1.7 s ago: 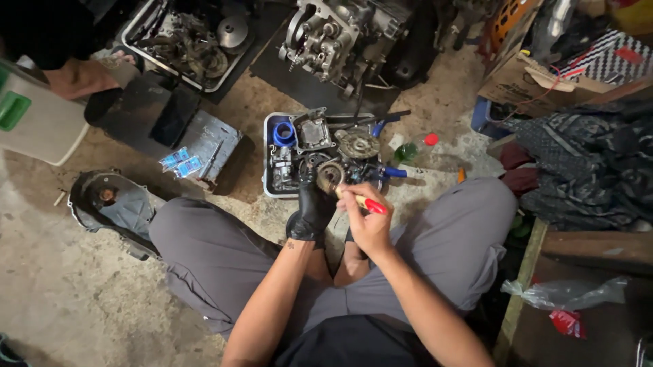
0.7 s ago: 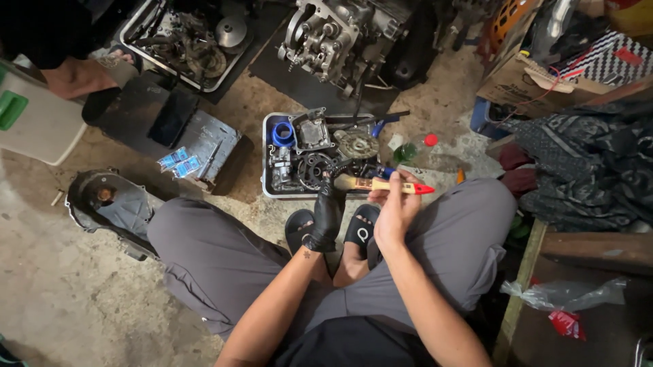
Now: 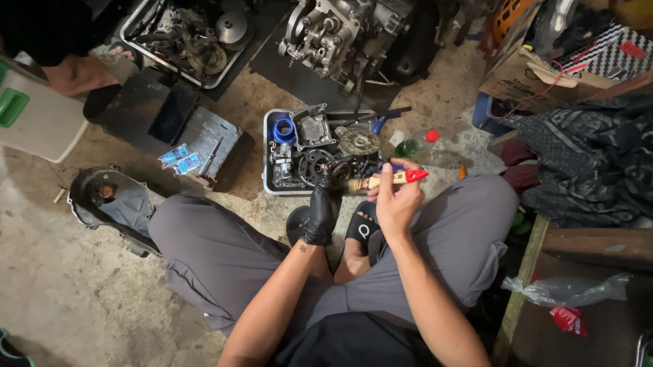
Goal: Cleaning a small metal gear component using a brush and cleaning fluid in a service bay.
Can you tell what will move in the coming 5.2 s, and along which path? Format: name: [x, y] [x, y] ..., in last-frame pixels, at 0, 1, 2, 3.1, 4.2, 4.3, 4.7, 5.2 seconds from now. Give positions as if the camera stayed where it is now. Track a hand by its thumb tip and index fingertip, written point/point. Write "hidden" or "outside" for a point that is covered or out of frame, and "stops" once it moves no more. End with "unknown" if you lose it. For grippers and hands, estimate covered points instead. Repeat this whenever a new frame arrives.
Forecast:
wooden brush with red tip: [386, 180] [364, 193] [372, 195] [376, 181] [400, 180] [401, 181] [400, 181] [397, 183]
left hand: [322, 171]/[337, 164] [310, 163]/[331, 161] [316, 163]/[332, 163] [350, 185]/[342, 162] [313, 166]/[325, 163] [312, 163]/[328, 159] stops
right hand: [387, 166]/[392, 162] [365, 180]/[364, 177] [374, 181]/[372, 178] [383, 170]/[381, 169] [418, 168]/[412, 164] [420, 167]/[414, 164] [419, 168]/[414, 164] [410, 170]/[406, 166]

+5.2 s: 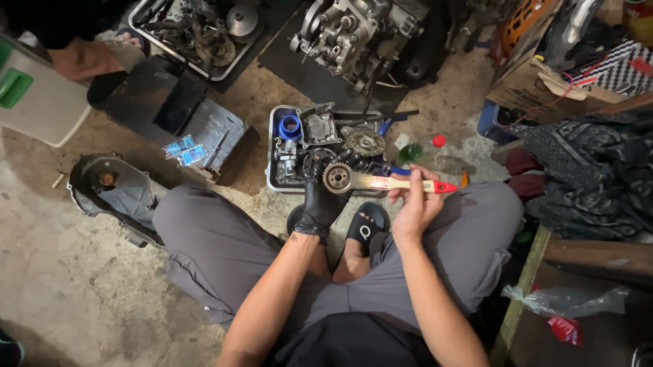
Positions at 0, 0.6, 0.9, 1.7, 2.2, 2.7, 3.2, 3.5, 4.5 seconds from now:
wooden brush with red tip: [404, 185] [389, 189] [380, 199] [398, 191] [369, 195] [389, 188] [370, 195] [369, 193] [381, 191]
left hand: [316, 158]/[338, 155] [319, 158]/[345, 154] [320, 159]/[345, 154] [352, 188]/[349, 157] [317, 161]/[343, 158] [346, 189]/[344, 165] [315, 171]/[335, 171] [314, 172]/[332, 170] [345, 188]/[348, 176]
right hand: [418, 172]/[414, 168] [386, 182]/[386, 177] [379, 188]/[375, 184] [409, 179]/[403, 176] [368, 184]/[367, 181] [400, 179]/[404, 175] [369, 184]/[375, 177] [367, 181]/[372, 172] [380, 180]/[388, 171]

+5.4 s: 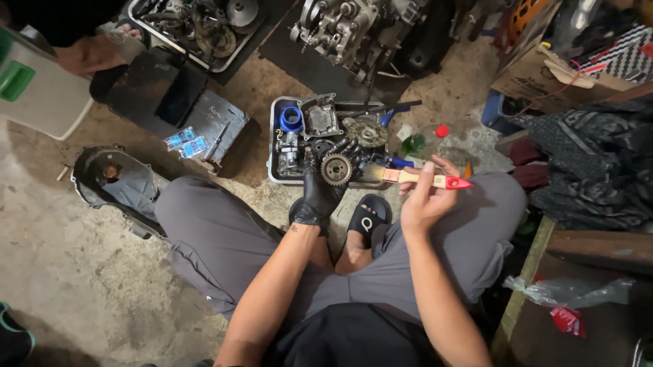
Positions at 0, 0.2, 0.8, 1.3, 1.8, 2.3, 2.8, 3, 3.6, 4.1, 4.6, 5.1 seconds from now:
small metal gear: [336, 169] [333, 170] [334, 175] [333, 166] [321, 166] [320, 165] hidden hidden hidden [325, 161] [330, 150] [336, 155]
wooden brush with red tip: [418, 177] [417, 178] [418, 178] [455, 114] [437, 128] [459, 114] [431, 145] [404, 159] [391, 155] [408, 149] [378, 161] [376, 163]
red-capped plastic bottle of green fluid: [425, 139] [425, 139] [425, 139] [425, 139] [416, 139] [425, 125] [379, 160] [366, 170] [362, 156] [379, 162] [371, 195] [370, 197]
left hand: [303, 148]/[342, 140] [306, 147]/[341, 142] [334, 159]/[334, 152] [323, 149]/[321, 151] [309, 145]/[314, 149] [296, 143]/[332, 123] [385, 194]/[366, 148] [382, 193]/[369, 155] [374, 181]/[360, 156] [310, 152]/[315, 154] [310, 141]/[321, 140] [317, 144]/[327, 146]
right hand: [431, 166]/[433, 158] [428, 166]/[431, 158] [429, 163]/[433, 157] [446, 117]/[460, 110] [427, 137]/[439, 127] [436, 116]/[453, 113] [396, 141]/[413, 133] [370, 159]/[385, 150] [353, 171]/[365, 141] [374, 160]/[389, 132] [354, 186]/[368, 171] [351, 190]/[377, 184]

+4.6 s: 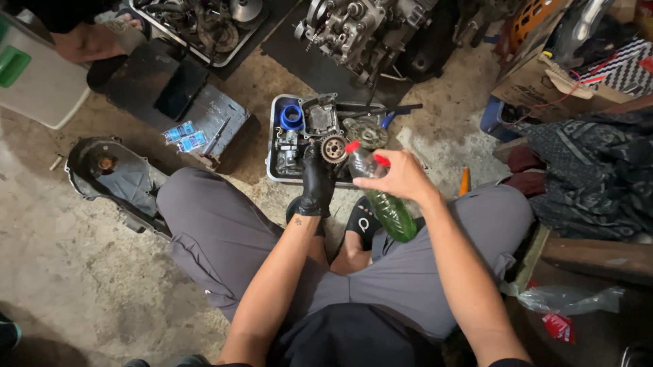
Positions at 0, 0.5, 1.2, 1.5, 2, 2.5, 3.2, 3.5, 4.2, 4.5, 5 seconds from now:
small metal gear: [334, 149] [338, 154] [339, 155] [337, 152] [338, 154] [338, 158] [342, 153] [344, 155] [347, 156] [341, 157] [343, 160]
wooden brush with red tip: [383, 161] [380, 163] [464, 131] [450, 144] [441, 157] [398, 168] [368, 171] [367, 176] [375, 175] stops
red-capped plastic bottle of green fluid: [383, 194] [382, 196] [437, 136] [431, 134] [424, 143] stops
left hand: [314, 139]/[325, 138] [321, 143]/[330, 144] [320, 142]/[328, 142] [318, 141]/[322, 141] [316, 140]/[324, 141] [319, 142]/[326, 141] [332, 155]/[333, 143] [323, 146]/[333, 144] [323, 142]/[333, 142] [320, 144]/[328, 145] [326, 144]/[336, 145]
right hand: [358, 185]/[372, 170] [355, 189]/[380, 184] [429, 130]/[454, 122] [426, 128]/[449, 134] [435, 138]/[448, 138] [409, 161]/[394, 159] [370, 171]/[366, 164] [367, 171]/[362, 168] [374, 173]/[369, 170] stops

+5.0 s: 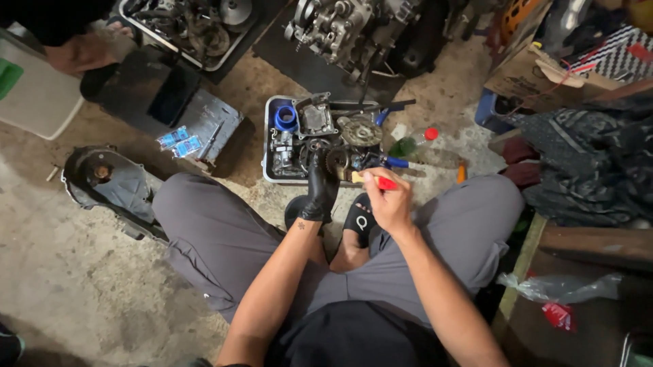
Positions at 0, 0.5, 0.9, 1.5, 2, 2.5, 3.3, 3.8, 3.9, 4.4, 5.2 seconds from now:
wooden brush with red tip: [366, 179] [364, 182] [375, 174] [374, 172] [377, 168] [368, 177] [375, 171] [399, 172] [399, 173] [398, 175] [360, 183]
left hand: [320, 146]/[330, 146] [318, 148]/[327, 149] [325, 152]/[332, 150] [328, 154]/[335, 149] [314, 148]/[332, 146] [334, 161]/[335, 148] [317, 146]/[336, 148] [301, 145]/[323, 137] [315, 151]/[323, 139] [307, 143]/[323, 137] [337, 154]/[325, 151]
right hand: [369, 172]/[363, 173] [365, 175]/[359, 175] [372, 171]/[365, 171] [376, 167]/[366, 171] [376, 164]/[370, 166] [368, 171]/[363, 174] [372, 167]/[368, 173] [411, 165]/[396, 169] [410, 166]/[394, 169] [409, 167]/[395, 171] [356, 176]/[354, 180]

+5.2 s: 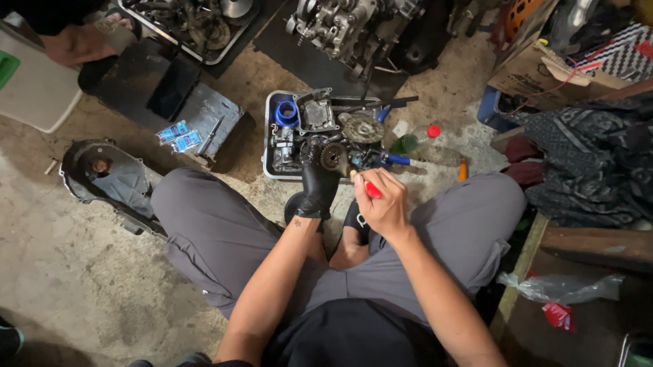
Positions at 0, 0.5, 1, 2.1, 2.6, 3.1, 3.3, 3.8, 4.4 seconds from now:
wooden brush with red tip: [361, 181] [387, 166] [376, 175] [362, 182] [358, 182] [362, 176] [356, 175] [374, 176] [419, 162]
left hand: [338, 152]/[327, 149] [351, 169]/[339, 147] [316, 147]/[330, 148] [342, 167]/[329, 149] [323, 155]/[330, 150] [351, 171]/[337, 149] [305, 144]/[324, 143] [318, 147]/[326, 151] [339, 168]/[341, 160]
right hand: [357, 174]/[356, 178] [393, 157]/[381, 165] [373, 171]/[365, 173] [366, 175]/[358, 178] [362, 174]/[355, 179] [360, 173]/[356, 172] [352, 177]/[350, 175] [371, 172]/[364, 176] [445, 157]/[428, 157]

